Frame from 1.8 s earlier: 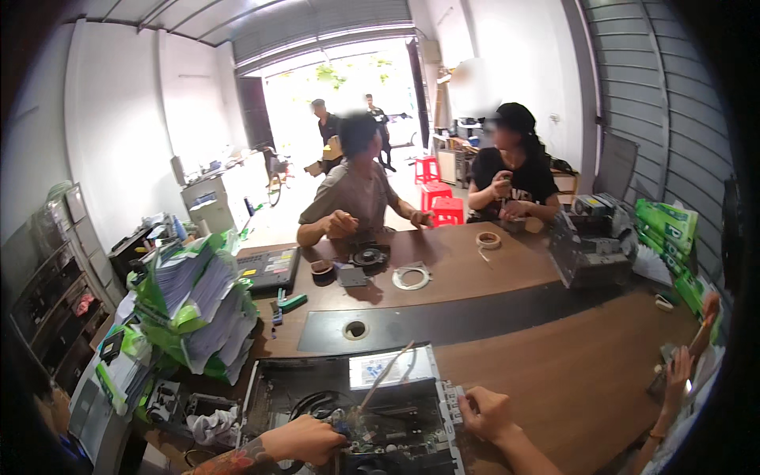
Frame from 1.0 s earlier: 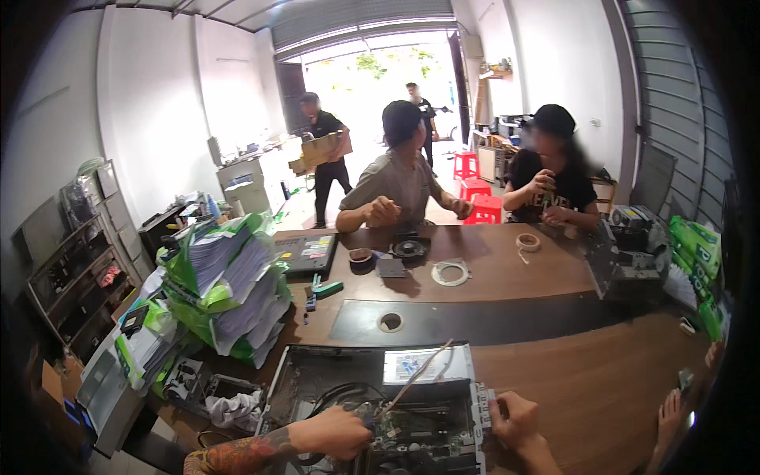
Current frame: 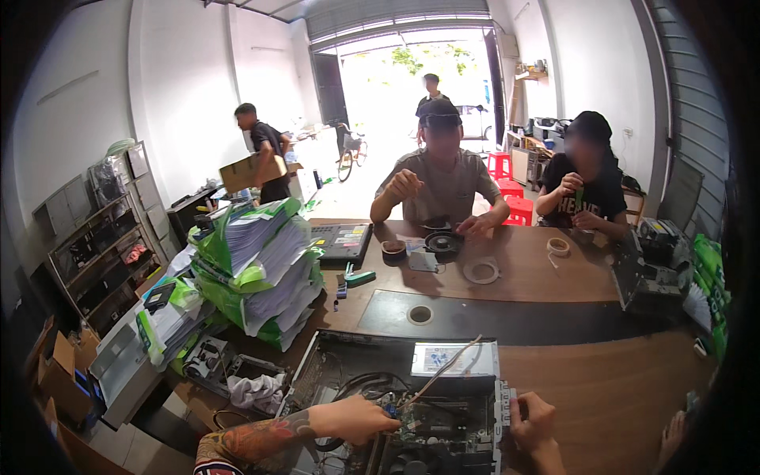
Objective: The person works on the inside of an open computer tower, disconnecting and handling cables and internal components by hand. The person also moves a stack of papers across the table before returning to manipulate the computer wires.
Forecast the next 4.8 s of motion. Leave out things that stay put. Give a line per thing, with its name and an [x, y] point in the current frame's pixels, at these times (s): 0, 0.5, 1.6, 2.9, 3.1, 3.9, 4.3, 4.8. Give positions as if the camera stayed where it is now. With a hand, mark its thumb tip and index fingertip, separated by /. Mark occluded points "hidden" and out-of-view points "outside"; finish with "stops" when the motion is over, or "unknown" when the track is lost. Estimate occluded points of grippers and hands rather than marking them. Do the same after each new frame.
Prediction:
orange and black power cable bundle: [443, 368] [442, 366] [446, 369] [448, 368] [449, 369] [434, 372] [438, 367] [412, 367]
right hand: [513, 401]/[519, 406] [511, 402]/[517, 405] [519, 400]/[521, 399] [523, 399]/[521, 396] [524, 399]/[522, 394] [509, 401]/[513, 403] [509, 403]/[515, 405] [493, 400]/[502, 402]

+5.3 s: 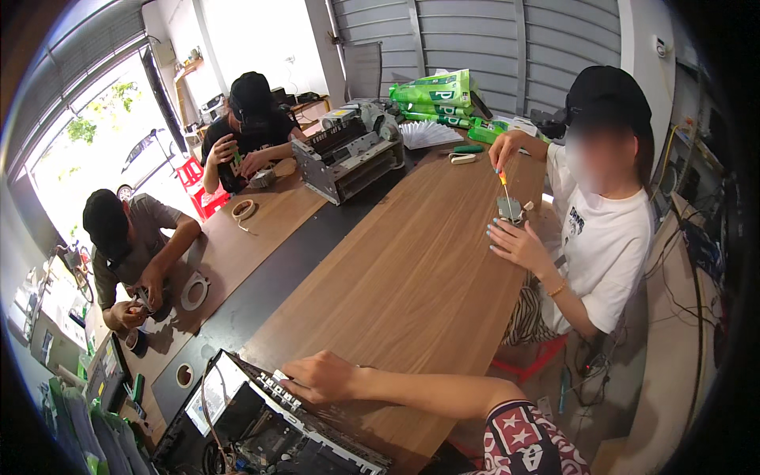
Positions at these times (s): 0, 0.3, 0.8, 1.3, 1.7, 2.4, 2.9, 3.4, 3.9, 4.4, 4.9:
orange and black power cable bundle: [204, 404] [205, 404] [203, 402] [203, 401] [202, 392] [202, 392] [206, 398] [224, 404] [243, 409] [246, 409] [249, 406]
right hand: [283, 384]/[294, 378] [285, 384]/[296, 378] [283, 383]/[294, 377] [285, 385]/[292, 378] [285, 385]/[293, 378] [284, 388]/[295, 382] [285, 389]/[297, 385] [288, 394]/[304, 392] [303, 370]/[314, 372] [313, 367]/[322, 370] [318, 364]/[327, 368]

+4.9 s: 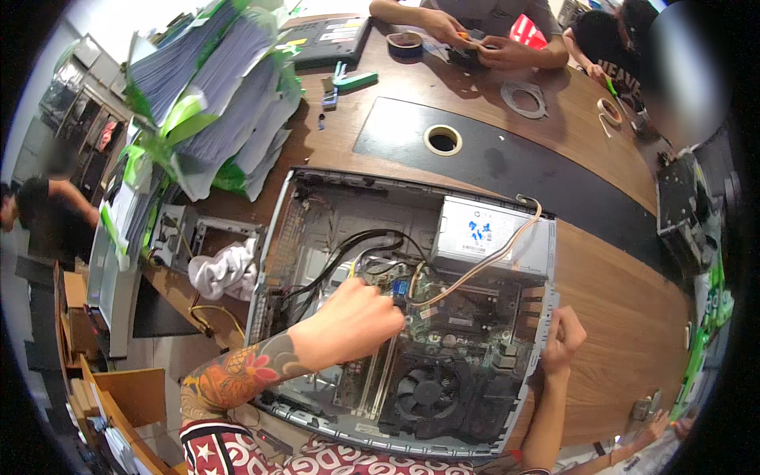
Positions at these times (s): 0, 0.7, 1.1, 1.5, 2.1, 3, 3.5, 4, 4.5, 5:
orange and black power cable bundle: [484, 262] [489, 255] [488, 259] [489, 255] [486, 252] [485, 237] [486, 242] [486, 244] [491, 251] [464, 203]
left hand: [371, 328]/[371, 323] [400, 345]/[432, 338] [399, 344]/[428, 336] [392, 347]/[430, 335] [386, 348]/[427, 336] [397, 331]/[400, 322] [400, 331]/[396, 325] [406, 334]/[406, 324] [401, 332]/[407, 322] [403, 300]/[422, 283]

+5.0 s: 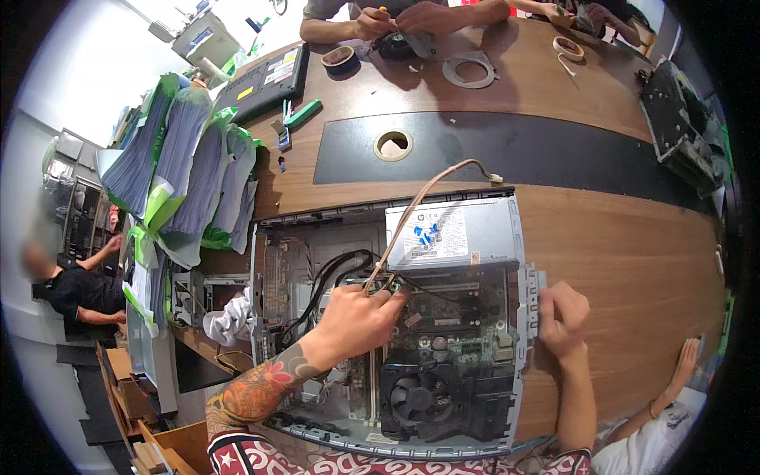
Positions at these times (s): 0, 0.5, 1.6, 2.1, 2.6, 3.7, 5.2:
orange and black power cable bundle: [412, 208] [409, 211] [394, 184] [421, 224] [442, 254] [442, 254] [428, 226]
left hand: [388, 313]/[401, 293] [381, 309]/[393, 292] [372, 292]/[375, 275] [386, 325]/[389, 314] [309, 327]/[311, 306] [318, 317]/[316, 304] [380, 334]/[383, 323]
right hand: [541, 291]/[545, 304] [536, 290]/[541, 305] [687, 357]/[687, 349] [705, 348]/[708, 345] [700, 303]/[699, 298] [648, 268]/[648, 266] [638, 276]/[637, 275]

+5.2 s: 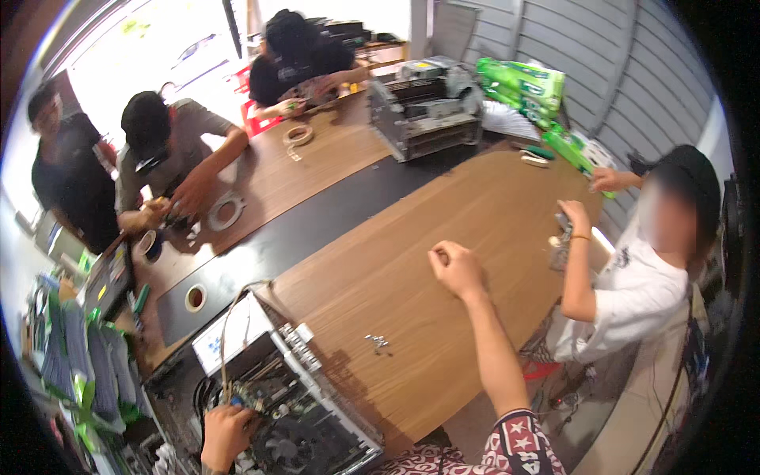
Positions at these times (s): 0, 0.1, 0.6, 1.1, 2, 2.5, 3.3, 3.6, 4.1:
orange and black power cable bundle: [223, 338] [219, 336] [221, 335] [221, 343] [234, 348] [234, 342] [240, 344] [234, 343] [219, 341]
left hand: [258, 426]/[254, 417] [247, 422]/[254, 412] [246, 425]/[245, 416] [252, 427]/[248, 417] [256, 433]/[258, 420] [250, 431]/[251, 421] [261, 434]/[256, 418] [257, 437]/[255, 427] [247, 440]/[252, 424]

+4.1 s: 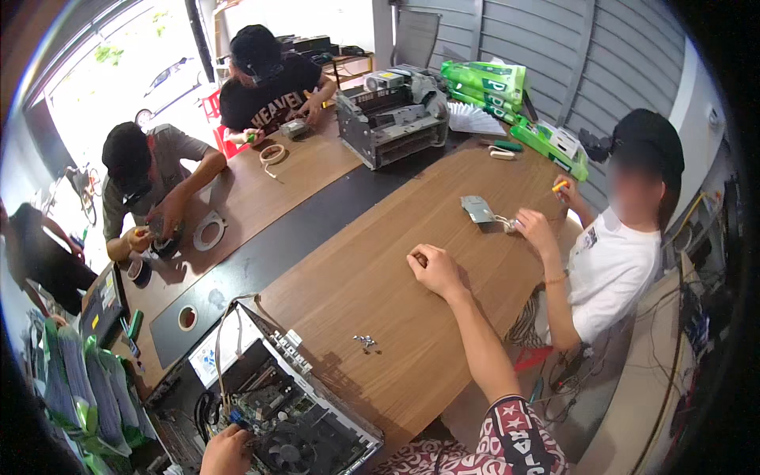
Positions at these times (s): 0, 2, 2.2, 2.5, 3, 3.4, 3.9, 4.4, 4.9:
orange and black power cable bundle: [218, 353] [247, 352] [249, 351] [245, 352] [246, 349] [247, 350] [240, 354] [250, 349] [247, 348]
left hand: [253, 450]/[257, 434] [270, 426]/[264, 422] [267, 425]/[262, 423] [265, 428]/[259, 424] [275, 430]/[267, 420] [277, 425]/[267, 415] [263, 433]/[256, 419] [266, 433]/[263, 418] [269, 433]/[262, 418]

